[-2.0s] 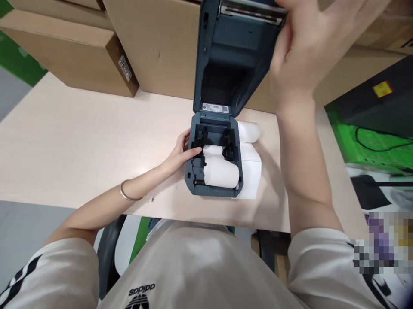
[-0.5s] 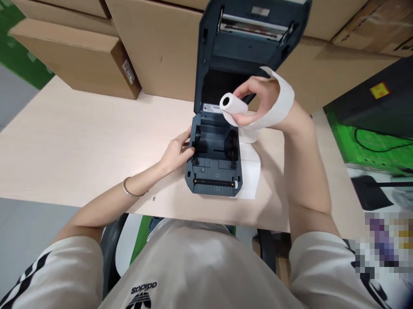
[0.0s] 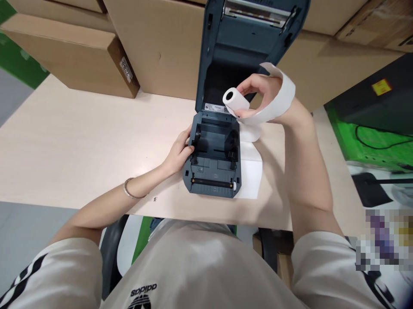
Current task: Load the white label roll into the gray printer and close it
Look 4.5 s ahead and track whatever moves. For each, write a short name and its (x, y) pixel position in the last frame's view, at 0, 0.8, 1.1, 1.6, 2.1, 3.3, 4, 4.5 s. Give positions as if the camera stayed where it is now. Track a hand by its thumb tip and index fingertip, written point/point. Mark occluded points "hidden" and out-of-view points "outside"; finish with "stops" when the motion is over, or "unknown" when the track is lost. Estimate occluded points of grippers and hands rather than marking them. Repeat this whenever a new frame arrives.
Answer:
small white paper roll: (237, 101) hidden hidden hidden hidden (272, 143) stops
large white label roll: (250, 132) (250, 132) (248, 130) (248, 129) (274, 136) (213, 138) stops
left hand: (196, 147)/(198, 124) (197, 146)/(199, 124) (196, 146)/(196, 125) (195, 146)/(194, 125) (196, 148)/(195, 126) (196, 149)/(194, 125) (196, 149)/(194, 125) (187, 156)/(191, 129)

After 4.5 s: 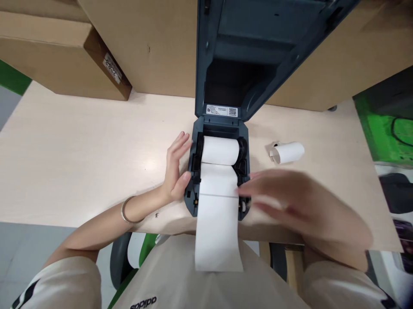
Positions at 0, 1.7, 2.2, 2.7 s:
gray printer's hinged lid: (255, 47) (226, 164) stops
left hand: (187, 177)/(190, 144) (202, 201)/(204, 205) unknown
right hand: (248, 202)/(235, 196) (243, 222)/(232, 184) (244, 219)/(233, 185) (242, 220)/(228, 192)

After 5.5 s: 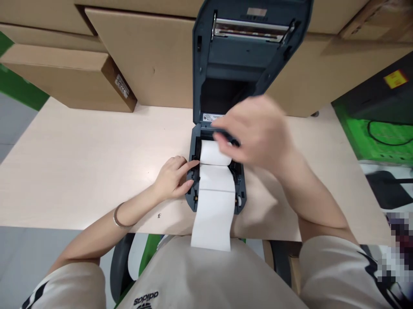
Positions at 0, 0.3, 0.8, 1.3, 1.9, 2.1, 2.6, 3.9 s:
small white paper roll: (277, 152) (277, 152) (277, 152) (277, 152) (277, 152) (278, 154) (224, 155) (211, 158)
large white label roll: (216, 153) (214, 152) (262, 132) (249, 125) (250, 129) stops
right hand: (209, 147)/(206, 129) (213, 162)/(210, 145) (255, 153)/(258, 117) (244, 134)/(243, 118) (280, 143)/(273, 137) (273, 154)/(266, 146) (226, 150)/(214, 143) (229, 187)/(221, 166)

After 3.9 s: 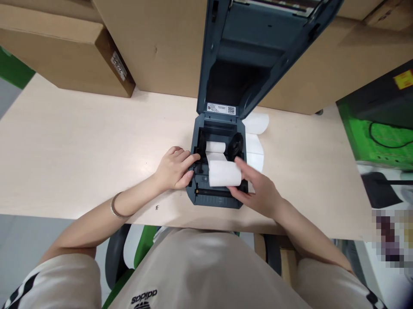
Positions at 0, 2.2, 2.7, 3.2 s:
gray printer's hinged lid: (253, 50) (253, 50) (267, 86) (224, 154)
left hand: (194, 172)/(199, 160) (203, 211)/(200, 220) (205, 212)/(205, 219) unknown
right hand: (231, 182)/(225, 159) (336, 82)/(283, 91) (379, 76)/(274, 60) (221, 201)/(215, 157)

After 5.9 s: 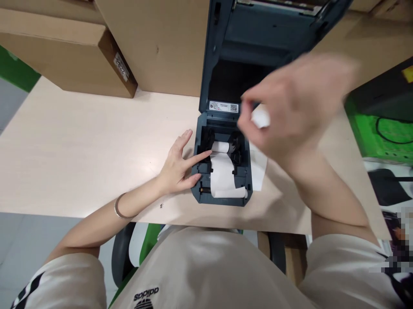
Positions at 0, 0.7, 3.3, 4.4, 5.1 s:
small white paper roll: (221, 149) (226, 145) (281, 146) stops
large white label roll: (260, 117) (260, 117) (260, 117) (306, 151) (219, 142)
left hand: (200, 175)/(210, 152) (198, 177)/(203, 160) (186, 161)/(202, 146) (196, 163)/(202, 161) (198, 162)/(202, 161)
right hand: (246, 101)/(232, 95) (228, 133)/(225, 139) (292, 121)/(285, 113) (288, 173)/(294, 131) (221, 151)/(217, 135)

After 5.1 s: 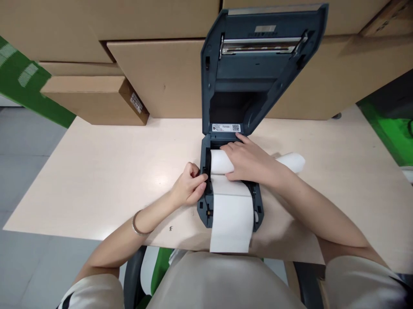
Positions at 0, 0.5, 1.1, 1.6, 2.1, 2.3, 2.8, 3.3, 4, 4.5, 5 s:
gray printer's hinged lid: (253, 69) (253, 69) (253, 69) (265, 100) (232, 179) (231, 179) (231, 179) (231, 179) (231, 179) (235, 178) hidden
left hand: (204, 184)/(209, 182) (205, 184)/(211, 180) (201, 205)/(215, 190) (178, 199)/(172, 179) (193, 229)/(212, 202) (196, 228)/(217, 204) (208, 232)/(216, 208) (211, 234)/(216, 206) (209, 233)/(215, 205) (205, 235)/(210, 208) (207, 205)/(213, 179)
right hand: (228, 170)/(223, 154) (214, 223)/(214, 198) (340, 56)/(339, 30) (391, 75)/(300, 75) (258, 235)/(241, 206) (256, 227)/(239, 210) (254, 223)/(239, 211) (245, 229)/(235, 209) (244, 229)/(235, 210) (251, 231)/(256, 242) unknown

